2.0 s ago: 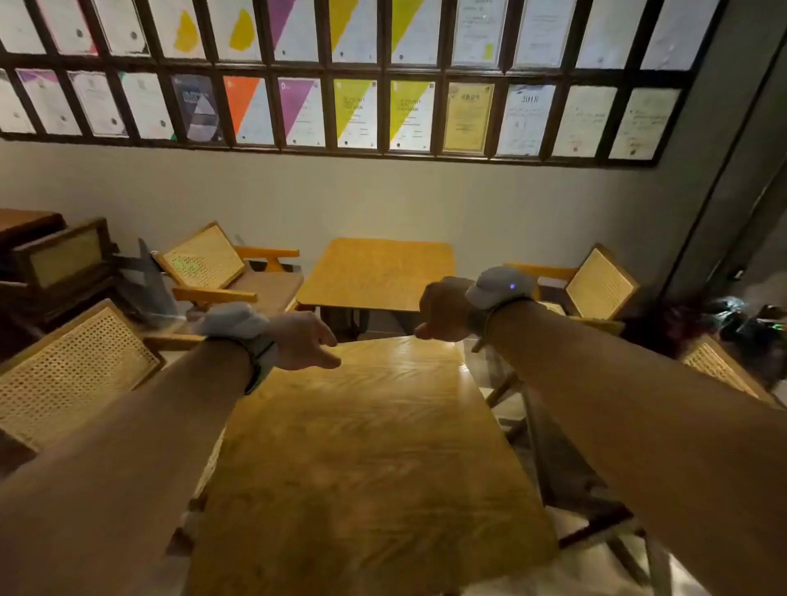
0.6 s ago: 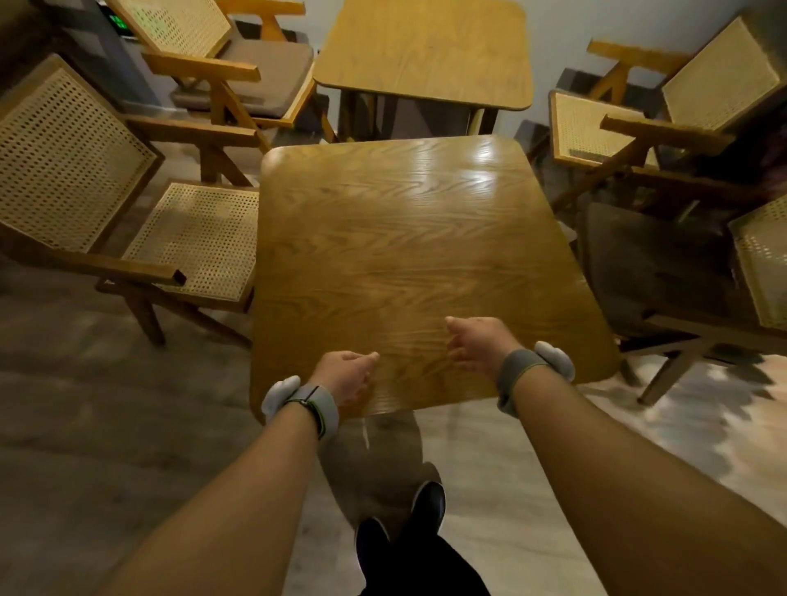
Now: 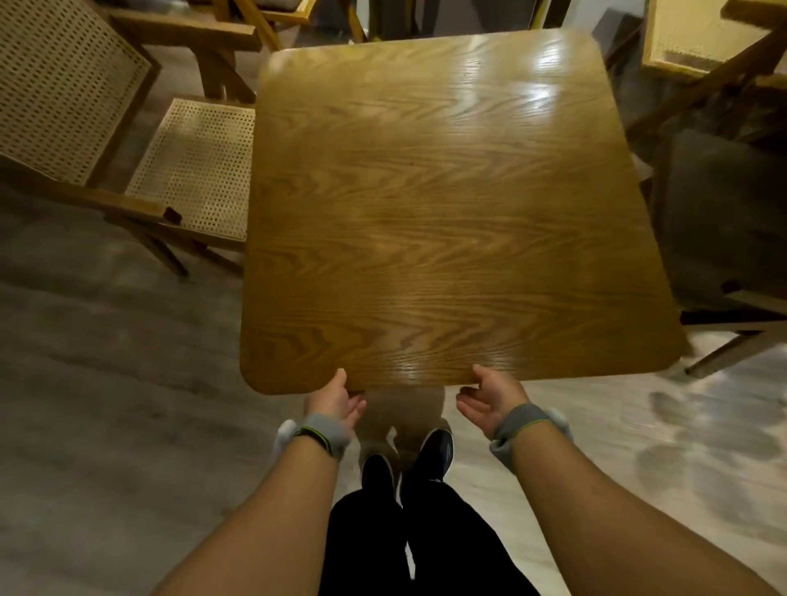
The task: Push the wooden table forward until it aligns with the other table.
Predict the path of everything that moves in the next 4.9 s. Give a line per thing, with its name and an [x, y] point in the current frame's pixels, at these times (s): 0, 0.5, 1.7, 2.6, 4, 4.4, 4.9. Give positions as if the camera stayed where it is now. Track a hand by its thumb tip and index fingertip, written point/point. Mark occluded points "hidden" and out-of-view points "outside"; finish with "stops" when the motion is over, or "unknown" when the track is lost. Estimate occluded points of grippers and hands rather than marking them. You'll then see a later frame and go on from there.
square wooden table: [444, 202] [443, 210] [428, 185] [408, 177] [403, 196] [403, 196] [395, 188]
left hand: [344, 371]/[341, 386] [342, 363]/[331, 382] [280, 304]/[274, 318] [260, 296]/[261, 318] [344, 136]/[332, 139] [310, 105]/[298, 109] [271, 120]/[251, 129]
right hand: [471, 368]/[471, 378] [471, 361]/[473, 371] [407, 332]/[414, 342] [385, 330]/[377, 343] [531, 167]/[546, 177] [549, 148]/[572, 151] [550, 156]/[580, 166]

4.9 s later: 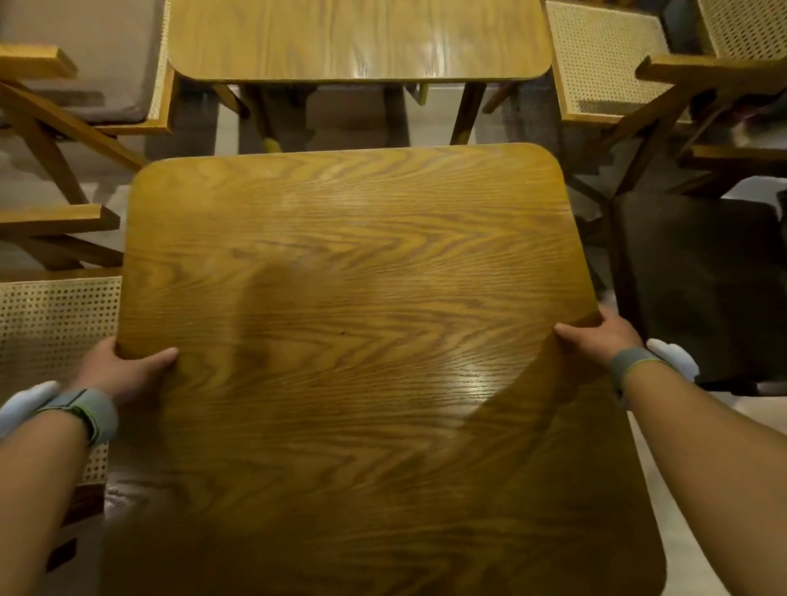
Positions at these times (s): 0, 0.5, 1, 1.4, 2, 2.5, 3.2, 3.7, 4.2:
square wooden table: [363, 359] [366, 355] [378, 328] [385, 311] [384, 303] [385, 298] [384, 299] [386, 314] [386, 314]
left hand: [175, 354]/[143, 351] [163, 363]/[141, 365] [195, 321]/[176, 323] [205, 294]/[182, 302] [207, 289]/[180, 290] [204, 289]/[177, 284] [209, 294]/[165, 281] [288, 401]/[277, 381] [356, 566]/[360, 582]
right hand: [555, 326]/[581, 318] [553, 325]/[575, 331] [559, 301]/[576, 307] [564, 282]/[581, 289] [565, 272]/[585, 277] [569, 273]/[593, 277] [565, 290]/[601, 285] [523, 384]/[534, 354] [527, 529]/[521, 555]

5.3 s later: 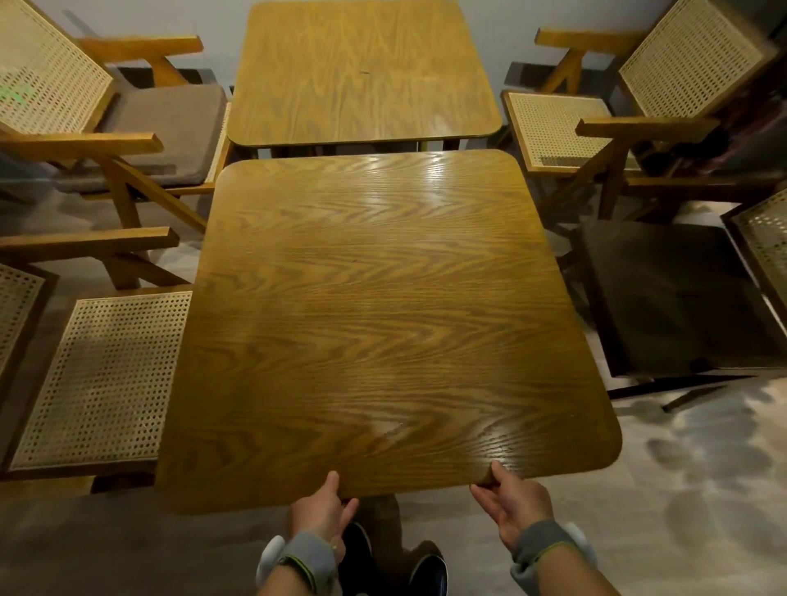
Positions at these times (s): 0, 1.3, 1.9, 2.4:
square wooden table: [379, 307] [375, 280] [386, 292] [386, 292]
left hand: [336, 475]/[326, 488] [337, 444]/[330, 453] [324, 418]/[324, 429] [337, 247]/[322, 237]
right hand: [488, 466]/[484, 474] [481, 435]/[479, 444] [490, 418]/[506, 434] [487, 218]/[506, 217]

